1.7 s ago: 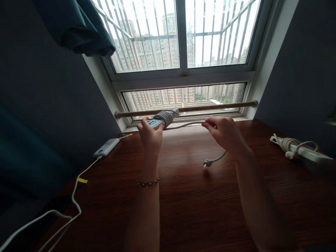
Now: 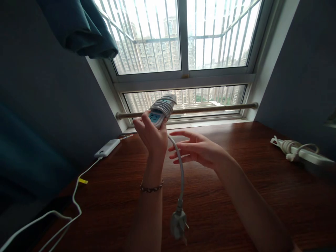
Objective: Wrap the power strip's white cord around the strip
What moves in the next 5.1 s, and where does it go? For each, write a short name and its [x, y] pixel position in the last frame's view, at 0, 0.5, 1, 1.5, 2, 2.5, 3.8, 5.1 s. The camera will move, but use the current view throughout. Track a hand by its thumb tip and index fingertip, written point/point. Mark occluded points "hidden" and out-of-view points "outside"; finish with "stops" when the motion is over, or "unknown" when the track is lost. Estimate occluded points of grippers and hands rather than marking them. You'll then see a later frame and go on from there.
white power strip with blue sockets and cord: [163, 109] [188, 134] [201, 170] [207, 156] [201, 125] [180, 108] [177, 109] [187, 107]
left hand: [165, 120]/[152, 111] [183, 136]/[177, 123] [185, 162]/[194, 142] [178, 150]/[185, 129] [178, 128]/[176, 116] [159, 116]/[164, 115] [172, 117]/[166, 113] [186, 121]/[173, 109]
right hand: [177, 144]/[172, 134] [195, 123]/[194, 125] [197, 136]/[200, 142] [193, 124]/[200, 140] [192, 131]/[197, 134] [173, 146]/[171, 146] [182, 131]/[183, 115] [189, 126]/[197, 128]

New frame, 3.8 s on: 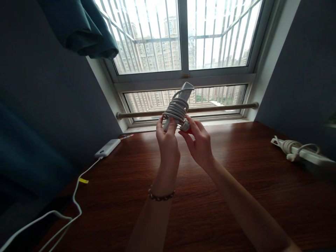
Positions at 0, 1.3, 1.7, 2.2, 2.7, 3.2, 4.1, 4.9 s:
white power strip with blue sockets and cord: [178, 109] [187, 107] [202, 110] [200, 105] [190, 105] [195, 104] [199, 103] [185, 118]
left hand: [173, 117]/[166, 113] [186, 121]/[173, 109] [191, 119]/[187, 112] [194, 122]/[184, 110] [179, 117]/[175, 112] [181, 119]/[180, 112] [185, 119]/[189, 115] [190, 128]/[190, 129]
right hand: [183, 131]/[183, 115] [189, 126]/[197, 128] [195, 125]/[205, 126] [199, 124]/[208, 124] [190, 127]/[196, 122] [195, 127]/[198, 122] [203, 121]/[207, 118] [186, 132]/[188, 139]

